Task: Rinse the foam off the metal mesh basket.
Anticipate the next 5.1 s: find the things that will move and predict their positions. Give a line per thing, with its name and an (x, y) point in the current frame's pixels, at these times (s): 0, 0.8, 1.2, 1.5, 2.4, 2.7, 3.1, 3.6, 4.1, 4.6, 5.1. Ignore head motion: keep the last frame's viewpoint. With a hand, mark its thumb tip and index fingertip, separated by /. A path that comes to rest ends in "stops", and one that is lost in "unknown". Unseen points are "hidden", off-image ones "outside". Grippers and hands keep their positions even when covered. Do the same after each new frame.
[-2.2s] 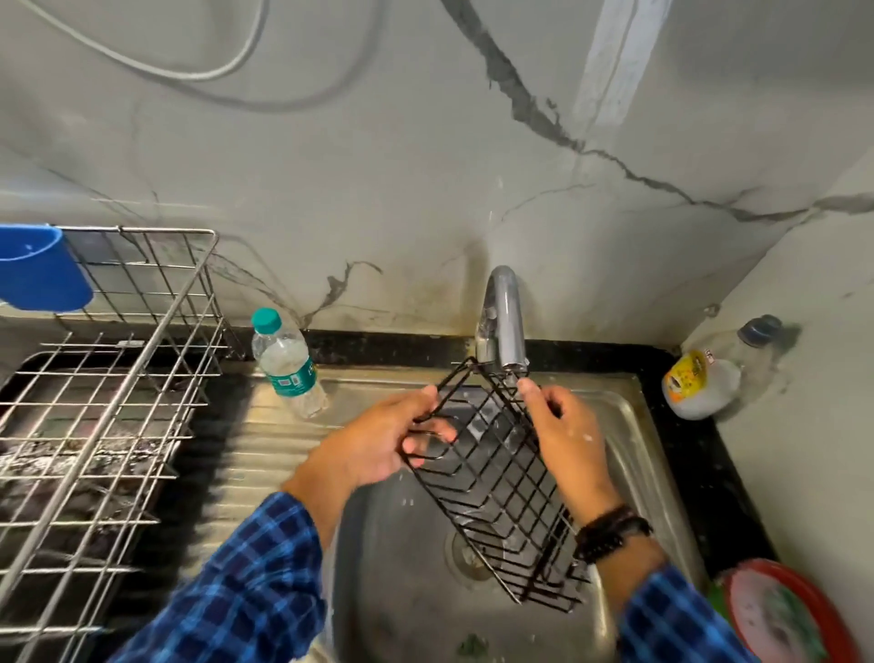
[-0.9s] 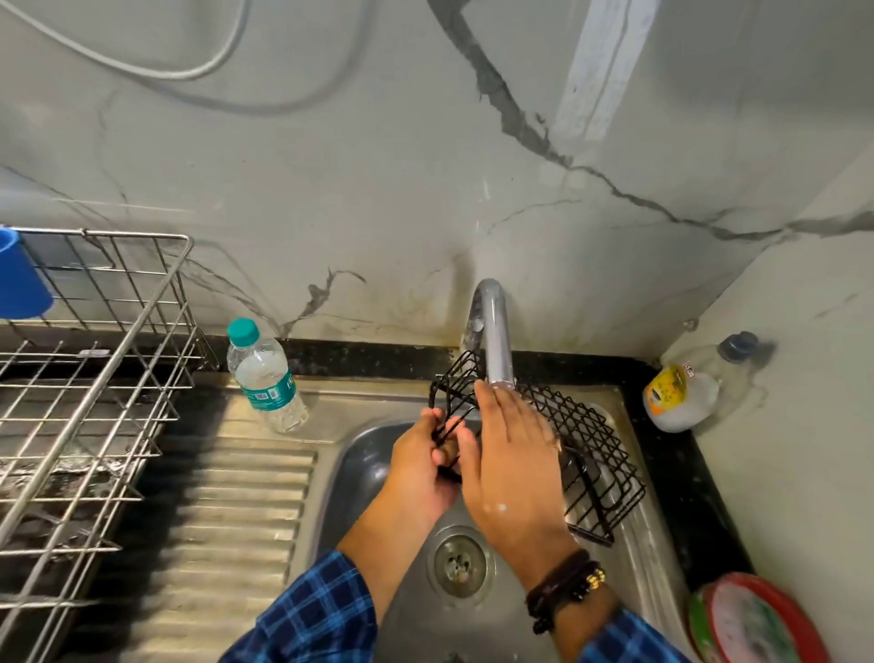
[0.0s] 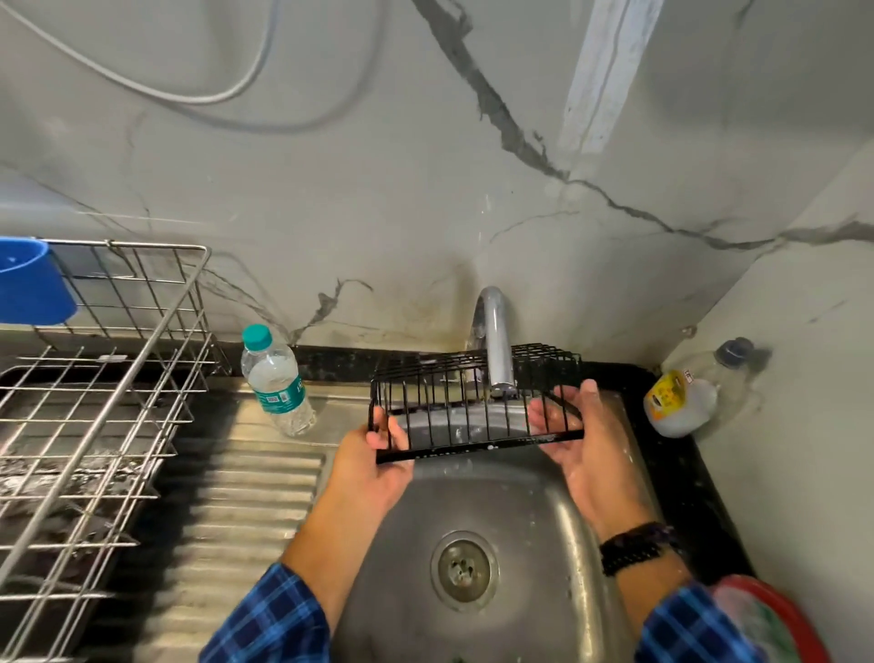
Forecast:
black wire mesh basket: (477, 402) (482, 425) (451, 413) (500, 419) (479, 448) (480, 453) (469, 464) (458, 450) (478, 434) (481, 460) (513, 491)
left hand: (380, 421)/(393, 411) (442, 415)/(423, 396) (470, 396)/(484, 390) (427, 379)/(438, 372) (487, 388)/(507, 391) (425, 382)/(455, 382) (470, 408)/(500, 407) (403, 421)/(419, 412) (399, 383)/(424, 381) (434, 403)/(431, 372) (495, 404)/(474, 399)
right hand: (588, 385)/(557, 392) (564, 410)/(555, 398) (550, 398)/(541, 386) (584, 412)/(580, 396) (536, 453)/(541, 385) (519, 460)/(527, 416) (502, 450)/(481, 390) (547, 447)/(550, 409) (548, 439)/(531, 392) (541, 475)/(522, 478) (520, 430)/(549, 385)

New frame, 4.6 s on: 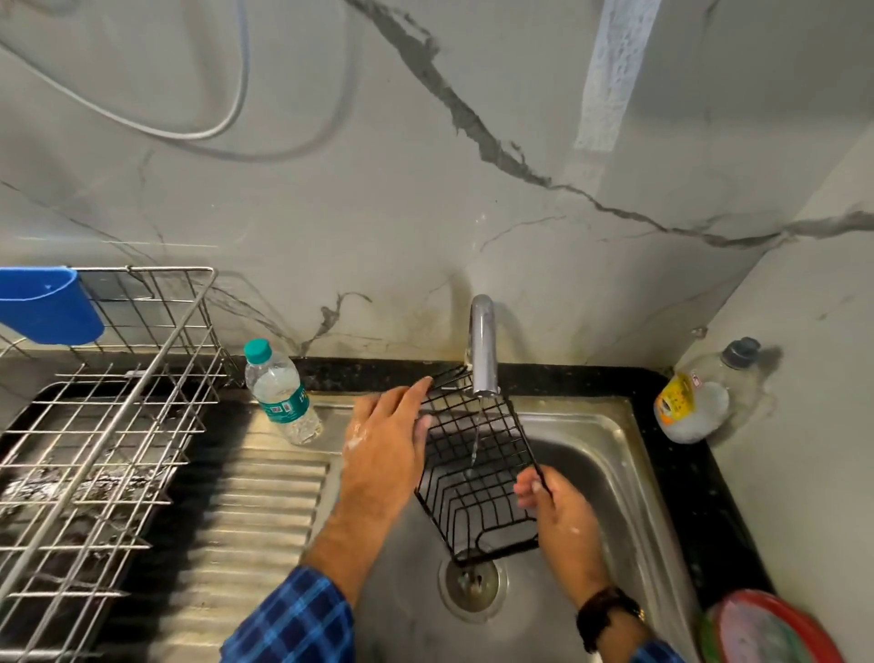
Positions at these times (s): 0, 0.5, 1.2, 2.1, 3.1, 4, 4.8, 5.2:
black wire mesh basket: (472, 468) (502, 499) (547, 462) (510, 444) (521, 441) (510, 416) (511, 412) (503, 399)
left hand: (424, 411)/(422, 381) (480, 411)/(463, 406) (433, 426)/(452, 453) (400, 440)/(418, 465) (420, 409)/(433, 447) (395, 406)/(410, 444) (397, 395)/(411, 438) (398, 377)/(414, 417)
right hand: (536, 482)/(517, 485) (511, 437)/(540, 391) (472, 444)/(458, 444) (490, 430)/(544, 383) (427, 498)/(434, 507) (509, 492)/(486, 471) (515, 516)/(491, 485) (525, 472)/(467, 418)

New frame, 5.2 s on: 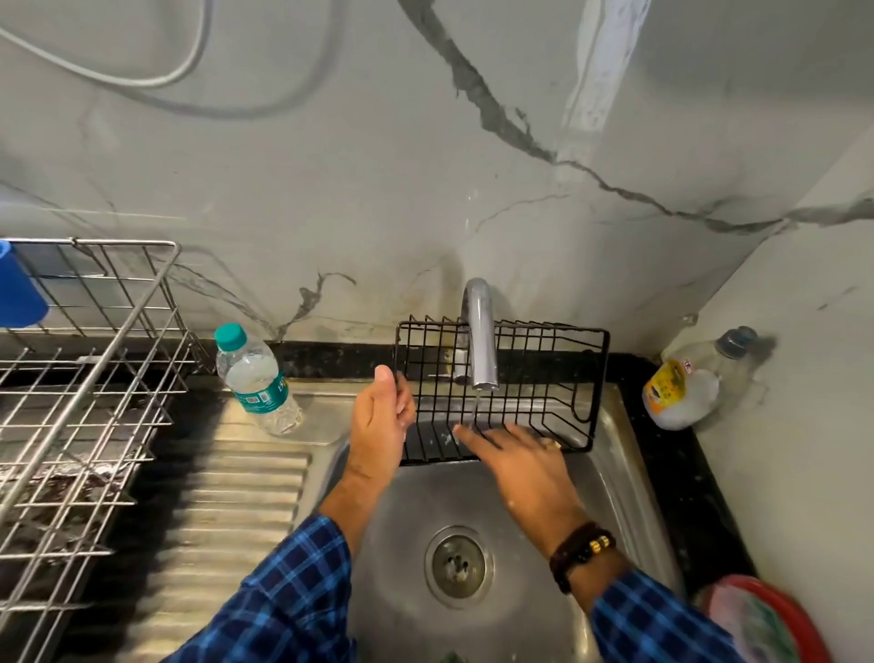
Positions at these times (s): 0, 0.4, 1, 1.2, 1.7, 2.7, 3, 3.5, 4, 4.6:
black wire mesh basket: (500, 390) (500, 460) (506, 512) (523, 566) (517, 516) (444, 498) (482, 495) (505, 430) (490, 459) (502, 552)
left hand: (389, 367)/(406, 409) (394, 417)/(389, 420) (467, 472)/(479, 474) (473, 412)/(483, 400) (450, 449)/(456, 469) (390, 457)/(395, 490) (433, 459)/(425, 492) (426, 407)/(437, 439) (404, 456)/(414, 492) (404, 560)/(425, 606)
right hand: (520, 463)/(460, 408) (514, 566)/(477, 530) (513, 563)/(515, 560) (531, 596)/(538, 588) (537, 559)/(539, 553) (485, 493)/(490, 463) (468, 566)/(486, 514) (471, 463)/(483, 476) (424, 494)/(459, 427) (489, 445)/(490, 457)

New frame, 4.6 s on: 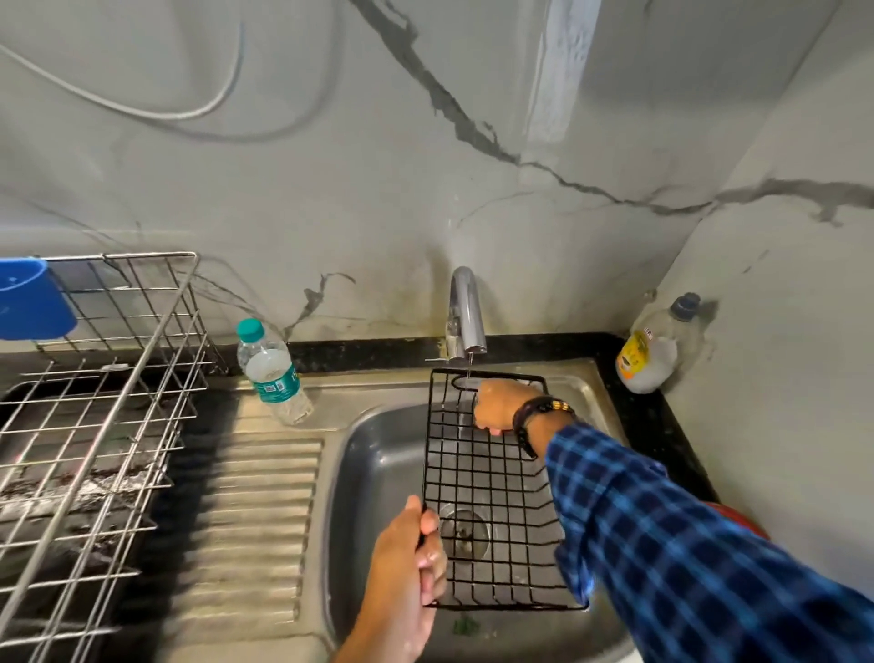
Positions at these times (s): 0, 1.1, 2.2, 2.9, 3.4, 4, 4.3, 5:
black wire mesh basket: (498, 492) (488, 448) (509, 447) (460, 488) (439, 447) (465, 413) (475, 420) (530, 401)
left hand: (416, 500)/(437, 532) (414, 464)/(432, 496) (440, 474)/(456, 508) (448, 493)/(453, 539) (436, 498)/(399, 511) (368, 425)/(366, 399) (412, 383)/(401, 401) (544, 365)/(501, 373)
right hand: (481, 410)/(483, 421) (440, 357)/(433, 361) (453, 403)/(452, 390) (481, 376)/(491, 380) (495, 367)/(513, 399) (549, 382)/(543, 395) (566, 392)/(554, 401) (572, 405)/(571, 422)

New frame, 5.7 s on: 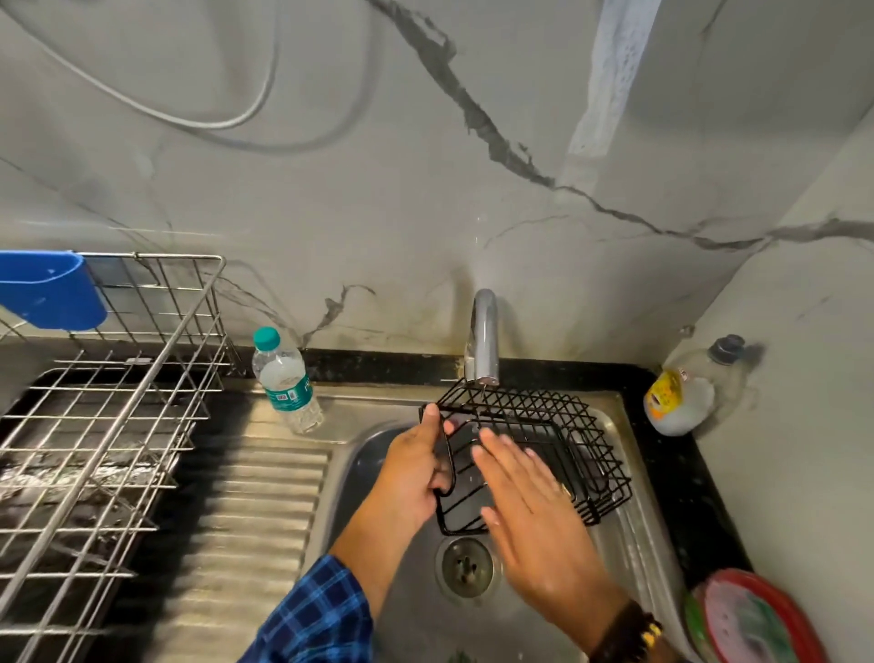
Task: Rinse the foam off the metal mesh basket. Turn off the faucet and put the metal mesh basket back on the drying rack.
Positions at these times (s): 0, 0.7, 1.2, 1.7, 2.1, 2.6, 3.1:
black wire mesh basket: (530, 454) (458, 466) (430, 499) (456, 472) (517, 585) (502, 608) (486, 609)
left hand: (435, 405)/(455, 430) (358, 433)/(392, 462) (364, 517)/(426, 542) (361, 452)/(387, 453) (391, 477)/(403, 505) (436, 394)/(444, 395) (456, 385)/(469, 376)
right hand: (487, 510)/(473, 449) (507, 421)/(516, 425) (422, 449)/(430, 394) (516, 424)/(520, 407) (586, 560)/(609, 566) (599, 573)/(607, 589) (569, 563)/(572, 580)

